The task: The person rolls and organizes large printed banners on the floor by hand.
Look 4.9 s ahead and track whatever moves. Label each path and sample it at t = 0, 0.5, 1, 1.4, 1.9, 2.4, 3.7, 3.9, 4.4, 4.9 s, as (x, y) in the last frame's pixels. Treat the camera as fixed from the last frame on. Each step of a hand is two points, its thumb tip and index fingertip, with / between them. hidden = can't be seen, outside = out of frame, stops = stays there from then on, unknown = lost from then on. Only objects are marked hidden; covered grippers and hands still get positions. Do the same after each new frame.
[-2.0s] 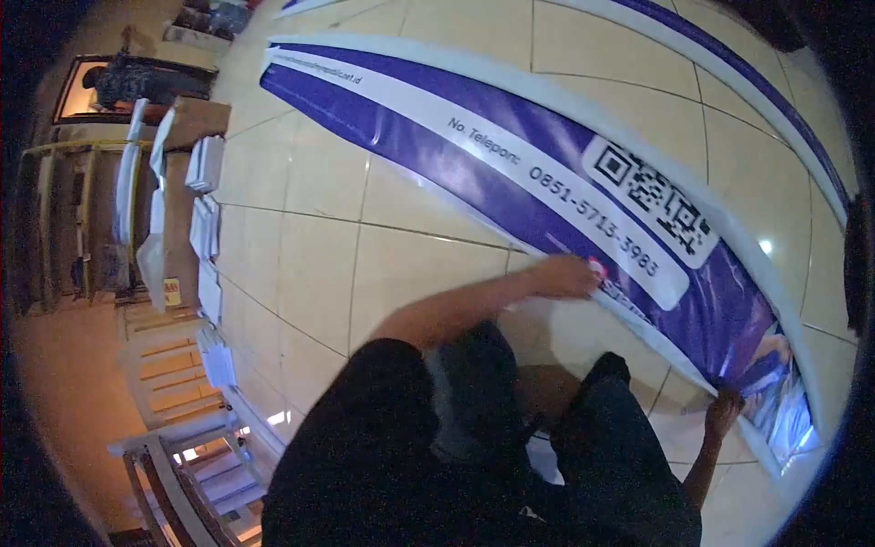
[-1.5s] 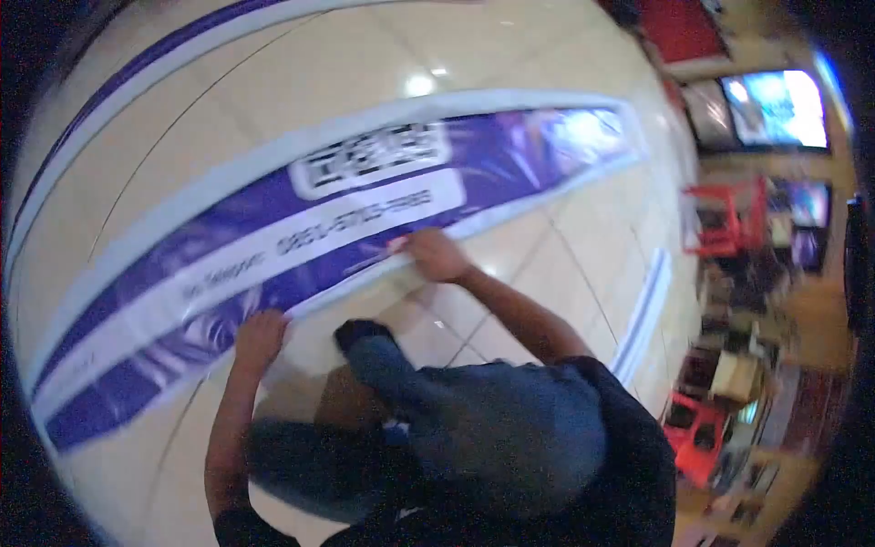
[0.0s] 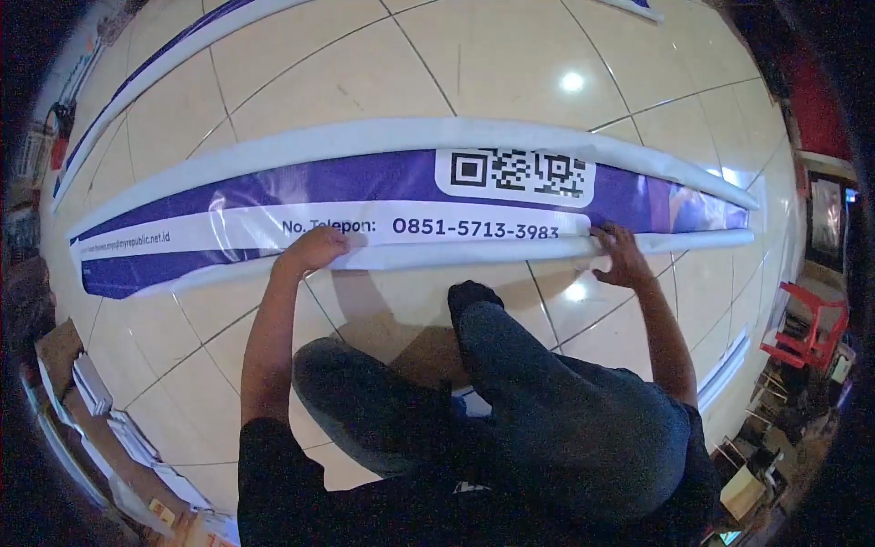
purple and white job vacancy banner: (369, 198) (355, 199) (414, 181) (498, 186) (469, 184) (435, 195) (492, 175) (577, 190) (408, 239) (378, 254)
left hand: (348, 253)/(342, 249) (231, 281)/(229, 266) (390, 253)/(394, 241) (279, 287)/(283, 275) (312, 285)/(318, 276) (194, 300)/(194, 287) (359, 261)/(355, 223) (370, 246)/(359, 231) (313, 317)/(315, 281) (229, 317)/(223, 293)
right hand: (602, 262)/(598, 232) (583, 249)/(587, 231) (429, 249)/(425, 233) (555, 253)/(563, 221) (537, 248)/(534, 230) (556, 255)/(554, 237) (445, 222)/(447, 216) (478, 242)/(464, 216) (469, 293)/(448, 267) (634, 287)/(628, 271)

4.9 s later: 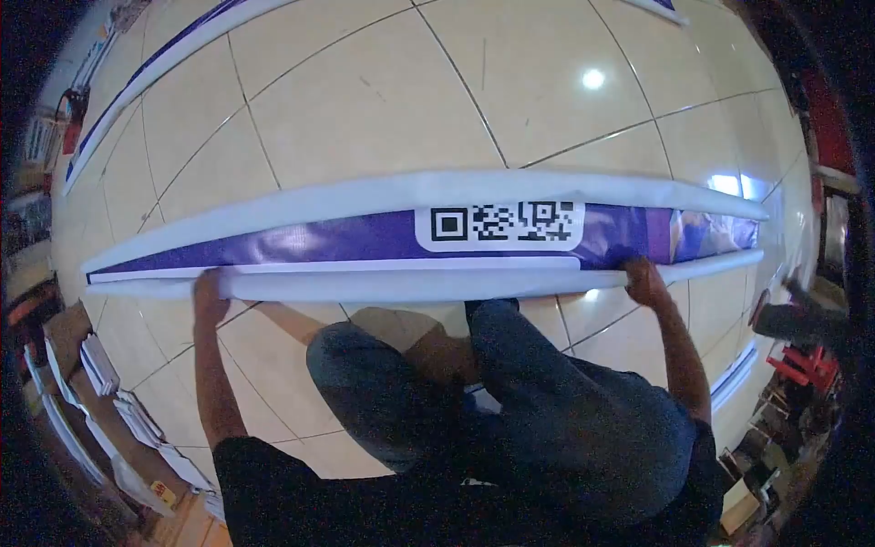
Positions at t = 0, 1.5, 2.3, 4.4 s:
purple and white job vacancy banner: (376, 239) (326, 239) (365, 225) (418, 185)
left hand: (230, 298)/(226, 274) (257, 277)/(262, 257) (327, 267)/(321, 234) (354, 282)/(362, 248)
right hand: (633, 284)/(627, 268) (649, 263)/(645, 239) (528, 183)/(524, 167) (671, 250)/(681, 238)

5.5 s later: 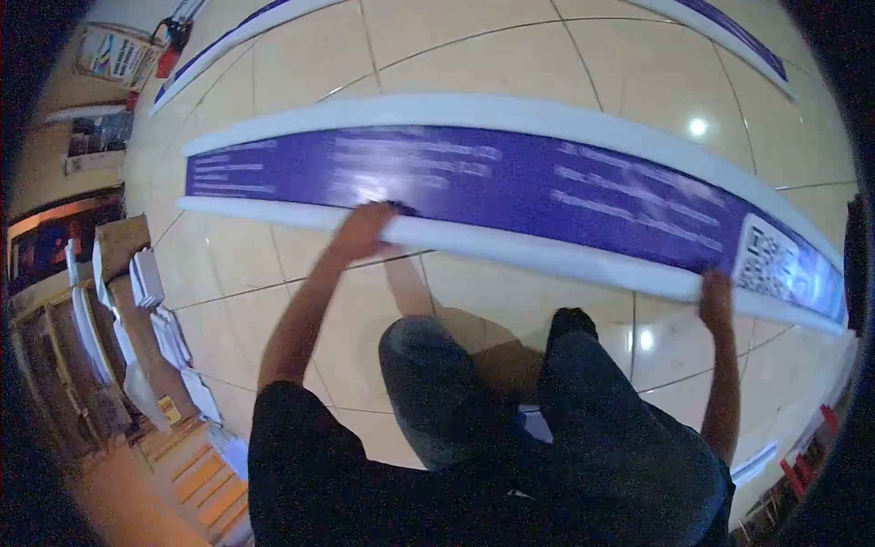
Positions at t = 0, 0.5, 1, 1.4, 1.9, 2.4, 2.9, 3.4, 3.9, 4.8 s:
purple and white job vacancy banner: (547, 191) (568, 217) (579, 192) (645, 219) (480, 205) (485, 196) (503, 240) (535, 196) (553, 131) (633, 161)
left hand: (394, 244)/(402, 212) (423, 240)/(422, 209) (471, 228)/(486, 187) (524, 238)/(526, 203) (380, 267)/(377, 217) (429, 230)/(435, 186) (433, 268)/(432, 225) (449, 265)/(450, 219) (444, 266)/(447, 222) (449, 242)/(465, 198)
right hand: (706, 294)/(705, 273) (674, 301)/(670, 273) (653, 255)/(645, 219) (701, 280)/(707, 243) (650, 311)/(645, 276) (667, 285)/(666, 252) (682, 298)/(693, 255) (637, 145)/(634, 123) (657, 21)/(664, 15) (700, 308)/(703, 269)

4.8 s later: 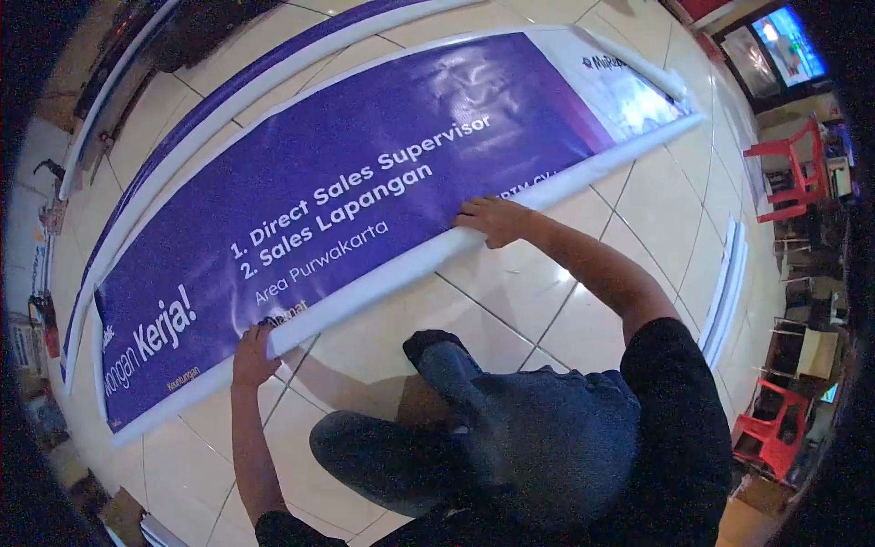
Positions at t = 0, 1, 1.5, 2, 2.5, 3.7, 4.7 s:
purple and white job vacancy banner: (335, 212) (337, 231) (289, 258) (417, 189) (426, 198) (406, 208) (299, 263)
left hand: (282, 361)/(268, 328) (379, 319)/(369, 293) (379, 322)/(360, 296) (398, 340)/(378, 312) (417, 323)/(409, 291) (315, 405)/(304, 365) (277, 385)/(258, 359)
right hand: (490, 241)/(459, 218) (574, 222)/(563, 204) (522, 248)/(499, 232) (582, 217)/(564, 192) (565, 246)/(552, 226) (512, 267)/(496, 252) (545, 251)/(525, 237)

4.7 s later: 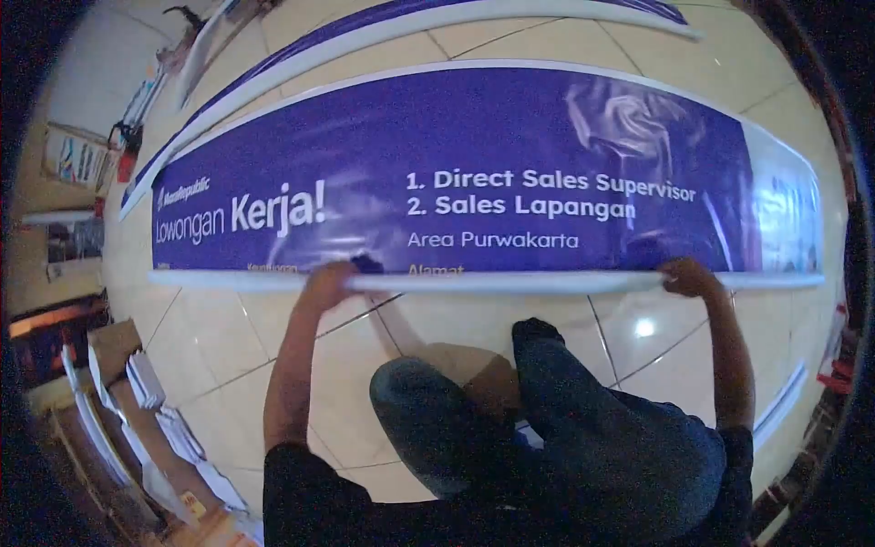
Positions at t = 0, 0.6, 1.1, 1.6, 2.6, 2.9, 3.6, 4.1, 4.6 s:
purple and white job vacancy banner: (444, 185) (476, 183) (501, 169) (519, 151) (390, 202) (391, 199) (405, 161) (444, 142) (368, 156)
left hand: (359, 290)/(352, 257) (367, 285)/(368, 248) (303, 270)/(302, 245) (316, 248)/(323, 211) (272, 311)/(260, 272) (327, 276)/(324, 252) (320, 211)/(324, 182) (319, 192)/(320, 160) (315, 187)/(312, 159)
right hand: (665, 288)/(655, 266) (717, 269)/(720, 245) (561, 264)/(544, 224) (532, 231)/(508, 192) (634, 267)/(623, 235) (615, 254)/(599, 225) (575, 182)/(551, 149) (614, 156)/(598, 127) (631, 161)/(609, 131)

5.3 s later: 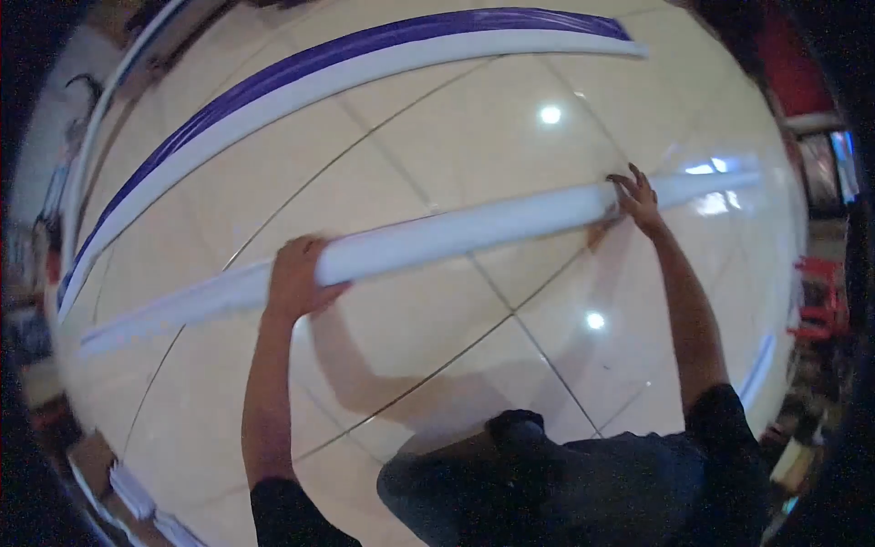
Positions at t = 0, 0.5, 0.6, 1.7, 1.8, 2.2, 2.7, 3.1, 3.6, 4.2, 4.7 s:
purple and white job vacancy banner: (437, 238) (408, 298) (392, 312) (256, 368) (254, 351) (310, 221) (369, 189) (345, 335) stops
rolled purple and white banner: (328, 68) (328, 68) (328, 68) (328, 68) (328, 68) (328, 68) (328, 68) (328, 68) (313, 13) (151, 162) (173, 196)
left hand: (343, 289)/(328, 242) (198, 361)/(177, 335) (203, 368)/(185, 339) (294, 390)/(265, 350) (295, 377)/(267, 335) (341, 250)/(308, 218) (399, 129)/(391, 93) (442, 40)/(451, 28) (351, 69)/(348, 52) (188, 218)/(164, 240) (185, 214)/(167, 234)
right hand: (618, 199)/(617, 174) (558, 277)/(538, 236) (550, 287)/(527, 249) (561, 319)/(543, 297) (570, 294)/(555, 268) (565, 147)/(559, 108) (520, 145)/(544, 121) (520, 140)/(540, 125) (519, 144)/(540, 120) (266, 107)/(252, 73) (332, 125)/(334, 119)

